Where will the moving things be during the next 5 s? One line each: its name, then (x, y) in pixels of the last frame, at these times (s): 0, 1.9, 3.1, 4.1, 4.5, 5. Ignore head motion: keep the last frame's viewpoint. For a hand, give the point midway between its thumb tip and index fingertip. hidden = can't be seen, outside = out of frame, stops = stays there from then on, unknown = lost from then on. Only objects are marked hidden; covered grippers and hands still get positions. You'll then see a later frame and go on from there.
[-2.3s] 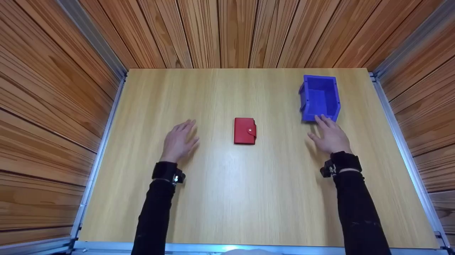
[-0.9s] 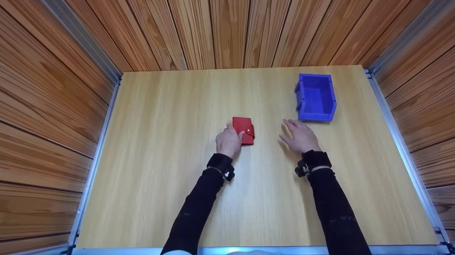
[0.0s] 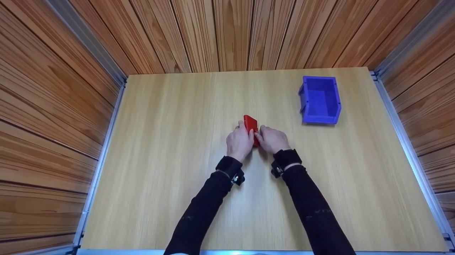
red card wallet: (251, 129) (255, 132) (250, 135) (250, 133) (247, 134) (240, 135)
left hand: (250, 128) (253, 128) (245, 133) (253, 134) (239, 133) (226, 134)
right hand: (262, 136) (273, 136) stops

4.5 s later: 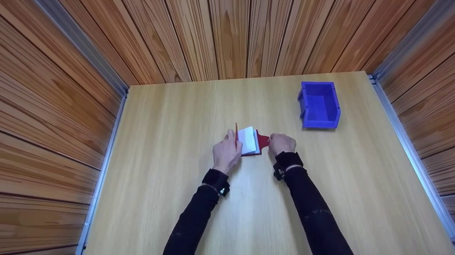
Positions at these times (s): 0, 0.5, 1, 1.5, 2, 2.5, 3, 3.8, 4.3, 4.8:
red card wallet: (247, 141) (241, 142) (240, 143) (240, 143) (238, 143) (247, 140) (248, 142) (239, 143) stops
left hand: (239, 140) (227, 142) (227, 146) (227, 145) (227, 145) (252, 136) (247, 136) (231, 143) stops
right hand: (275, 143) (275, 142) (275, 142) (273, 138) (253, 140) stops

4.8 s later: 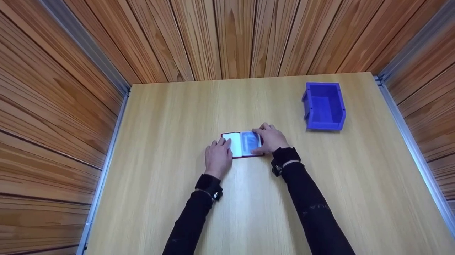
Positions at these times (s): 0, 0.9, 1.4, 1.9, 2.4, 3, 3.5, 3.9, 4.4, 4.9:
blue card: (250, 143) (250, 143) (250, 143) (250, 143) (250, 144) (244, 143) (235, 144) stops
right hand: (255, 142) (256, 144) (253, 139) (251, 144) (256, 140) (250, 137) (244, 147) (248, 142) (261, 142) (261, 142)

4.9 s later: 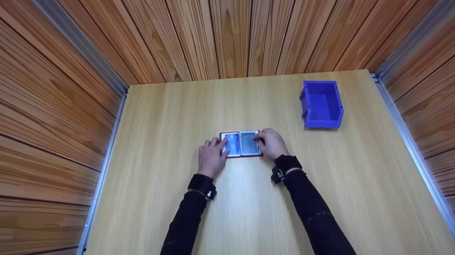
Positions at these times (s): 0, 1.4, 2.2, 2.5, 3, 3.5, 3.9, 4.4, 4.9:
blue card: (232, 144) (232, 144) (233, 144) (234, 144) (246, 141) (253, 139) (259, 133) (290, 111) (332, 95)
right hand: (259, 141) (240, 145) (244, 144) (246, 144) (258, 141) (264, 140) (270, 134) (302, 113) (342, 100)

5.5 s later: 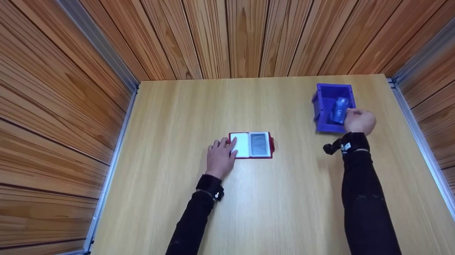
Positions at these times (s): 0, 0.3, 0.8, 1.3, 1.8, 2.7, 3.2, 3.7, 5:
blue card: (340, 110) (332, 114) (333, 116) stops
black card: (259, 145) (259, 145) (259, 145) (259, 145) (259, 145) (259, 145) (259, 145) (259, 144) (248, 143)
right hand: (352, 111) (343, 116) (338, 124) (337, 124) (335, 121) (275, 130) (261, 144) (261, 145) (253, 139)

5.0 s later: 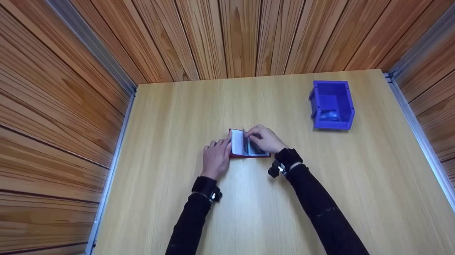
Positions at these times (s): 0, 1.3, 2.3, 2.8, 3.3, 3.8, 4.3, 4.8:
black card: (246, 142) (239, 144) (240, 144) (257, 142) (260, 137) (320, 89) (339, 109) (332, 115)
right hand: (251, 138) (261, 138) (250, 144) (267, 143) (273, 136) (330, 95) (348, 113) (341, 121)

